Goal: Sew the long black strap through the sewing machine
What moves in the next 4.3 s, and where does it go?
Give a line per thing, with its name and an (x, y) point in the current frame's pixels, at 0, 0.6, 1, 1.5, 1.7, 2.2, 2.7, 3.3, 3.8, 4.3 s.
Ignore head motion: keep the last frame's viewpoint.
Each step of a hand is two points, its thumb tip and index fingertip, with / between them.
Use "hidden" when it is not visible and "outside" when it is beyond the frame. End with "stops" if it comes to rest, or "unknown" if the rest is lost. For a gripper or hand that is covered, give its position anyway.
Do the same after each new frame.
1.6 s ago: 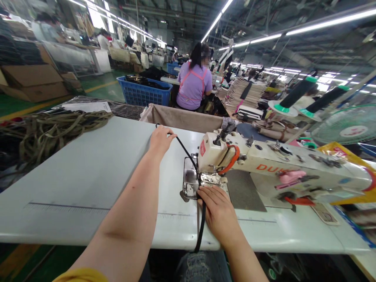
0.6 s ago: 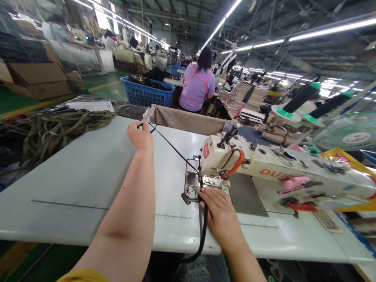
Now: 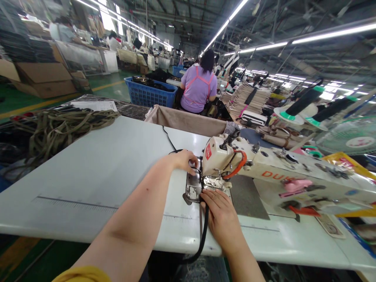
long black strap: (201, 182) (202, 182) (202, 183) (202, 183) (202, 183) (196, 187) (184, 196) (180, 175) (180, 163) (177, 159)
left hand: (193, 172)/(195, 167) (192, 157)/(191, 159) (190, 148)/(188, 152) (185, 140)/(185, 143) (185, 138)/(184, 142) (185, 136)/(183, 140) (179, 159)/(178, 157) (171, 147)/(159, 151) (162, 118)/(149, 129) (151, 108)/(145, 123)
right hand: (204, 202)/(199, 195) (204, 202)/(199, 194) (204, 202)/(198, 194) (204, 202)/(198, 194) (204, 202)/(199, 194) (204, 209)/(196, 205) (183, 281)/(175, 269) (182, 182)/(183, 176) (196, 181)/(194, 190) (198, 182)/(197, 191)

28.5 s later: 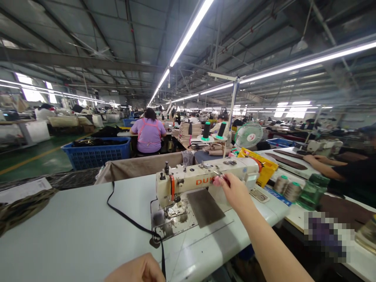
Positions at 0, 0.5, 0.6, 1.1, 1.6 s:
small metal bobbin: hidden hidden hidden (155, 256) (143, 228)
thread snips: (211, 168) (208, 167) (209, 167) (196, 207) (173, 266)
right hand: (219, 178)/(221, 181) (212, 171)/(214, 174) (212, 170)/(214, 174) (198, 208)/(200, 217) (175, 266)/(181, 279)

